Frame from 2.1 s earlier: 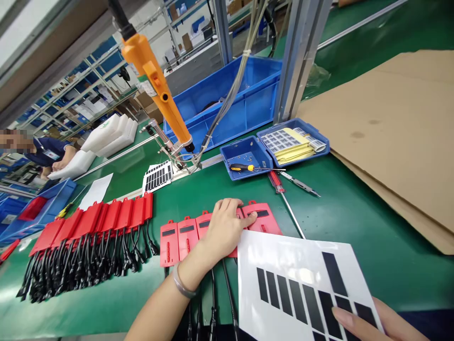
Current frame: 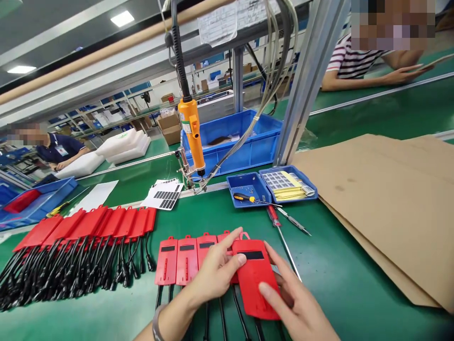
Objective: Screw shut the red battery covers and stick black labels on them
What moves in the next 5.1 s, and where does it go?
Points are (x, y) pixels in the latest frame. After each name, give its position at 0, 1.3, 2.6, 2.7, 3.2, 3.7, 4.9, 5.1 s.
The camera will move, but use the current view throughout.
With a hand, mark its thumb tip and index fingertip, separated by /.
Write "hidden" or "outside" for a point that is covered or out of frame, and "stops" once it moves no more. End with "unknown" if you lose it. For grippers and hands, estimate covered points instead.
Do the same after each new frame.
red battery cover with cables: (206, 253) (206, 253) (206, 253) (209, 260) (210, 264) stops
red battery cover with cables: (226, 246) (226, 246) (238, 259) (239, 260) (231, 262) stops
red battery cover with cables: (257, 278) (263, 303) (264, 272) stops
left hand: (249, 253)/(246, 227) (246, 267)/(248, 250) (216, 256)/(205, 217) (216, 286)/(203, 222) (208, 266)/(190, 221) (192, 288)/(184, 227) (173, 294)/(159, 232) (174, 302)/(154, 237)
right hand: (263, 278)/(263, 244) (265, 277)/(258, 262) (244, 236)/(238, 235) (245, 235)/(239, 232) (212, 246)/(207, 239) (214, 234)/(211, 236) (184, 243)/(182, 238) (172, 248)/(172, 236)

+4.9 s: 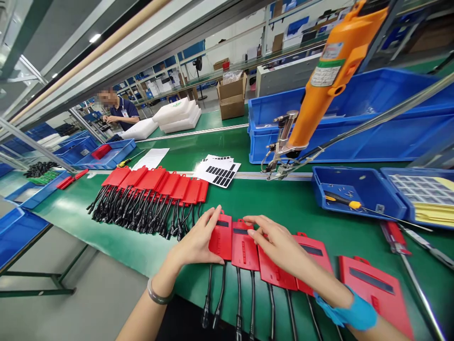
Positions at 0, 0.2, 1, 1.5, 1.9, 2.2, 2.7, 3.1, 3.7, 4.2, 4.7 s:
red battery cover with cables: (221, 237) (228, 243) (234, 256) (229, 248) (222, 236) (221, 233) (221, 232) (222, 234) (225, 248) (248, 237) (248, 238)
red battery cover with cables: (245, 246) (249, 248) (249, 248) (249, 248) (249, 248) (249, 248) (249, 248) (249, 248) (249, 248) (240, 234) (256, 248)
red battery cover with cables: (314, 265) (314, 265) (314, 265) (314, 265) (314, 265) (314, 265) (314, 265) (314, 265) (314, 265) (299, 256) (319, 266)
red battery cover with cables: (376, 296) (376, 296) (376, 296) (376, 296) (365, 299) (372, 289) (361, 281) (365, 291) (369, 285) (311, 261) (335, 271)
left hand: (227, 268)/(221, 206) (232, 277)/(223, 211) (227, 228)/(230, 233) (224, 222)/(228, 222) (216, 230)/(216, 217) (247, 260)/(234, 226) (251, 267)/(246, 231) (227, 256)/(227, 230) (226, 267)/(222, 241) (250, 265)/(250, 232) (246, 262)/(248, 229)
right hand: (250, 227)/(242, 220) (238, 227)/(231, 214) (240, 235)/(235, 227) (249, 227)/(239, 222) (344, 279)/(328, 259) (314, 300)/(319, 259) (318, 297)/(315, 257) (376, 318)/(367, 283) (354, 306)/(360, 275) (310, 286)/(306, 257) (330, 290)/(333, 262)

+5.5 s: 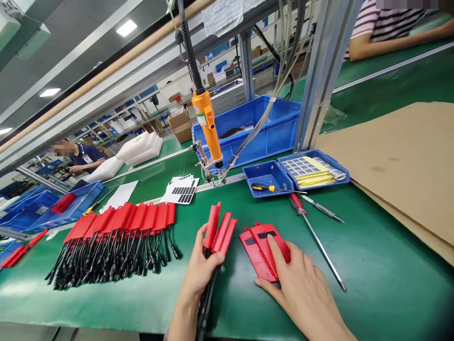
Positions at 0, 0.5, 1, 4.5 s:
red battery cover with cables: (211, 226) (186, 241) hidden (203, 228)
red battery cover with cables: (222, 232) (196, 245) hidden (217, 224)
red battery cover with cables: (229, 238) (202, 251) hidden (226, 231)
red battery cover with cables: (257, 256) (259, 259) (234, 260) (242, 238)
red battery cover with cables: (272, 248) (260, 256) (247, 264) hidden
brown cardboard sheet: (394, 161) (394, 161) (394, 161) outside
left hand: (224, 254)/(214, 226) (185, 252)/(210, 248) unknown
right hand: (264, 269)/(272, 240) (263, 270)/(260, 240) (237, 273)/(235, 254) unknown

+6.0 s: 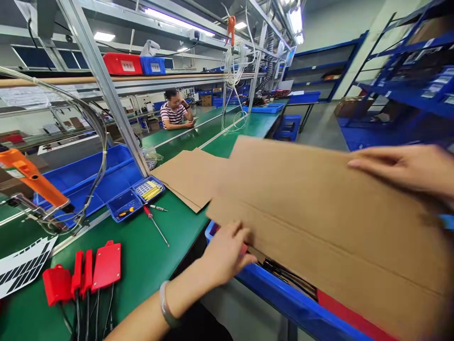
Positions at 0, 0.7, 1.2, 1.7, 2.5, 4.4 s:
red battery cover with cables: (77, 273) (77, 273) (77, 273) (77, 273) (69, 282) hidden
red battery cover with cables: (88, 272) (88, 272) (88, 272) (88, 272) (87, 277) (163, 239)
red battery cover with cables: (106, 265) (106, 265) (106, 265) (106, 265) (107, 267) (232, 243)
red battery cover with cables: hidden hidden hidden hidden (115, 253) (236, 228)
brown cardboard sheet: (333, 227) (294, 252) (295, 252) (221, 225) stops
left hand: (265, 257)/(257, 233) (274, 268)/(254, 260) (272, 271)/(253, 260) (148, 262)/(146, 235) (69, 290)/(76, 264) (156, 235)/(153, 225)
right hand: (340, 176)/(340, 175) (297, 215)/(297, 217) (244, 208)/(245, 202) (185, 207)/(187, 207) (112, 271)/(110, 246) (236, 227)/(231, 219)

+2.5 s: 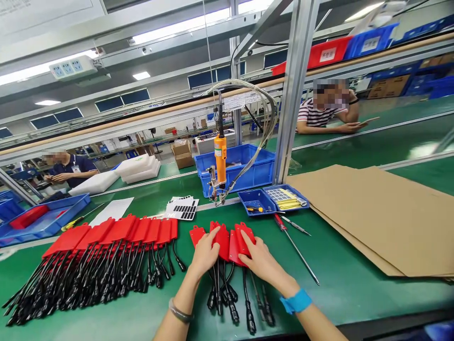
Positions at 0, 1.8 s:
red battery cover with cables: (223, 242) (328, 270)
red battery cover with cables: (236, 246) outside
red battery cover with cables: (246, 240) outside
left hand: (216, 244)/(219, 227) (321, 260)/(304, 243)
right hand: (243, 254)/(242, 231) outside

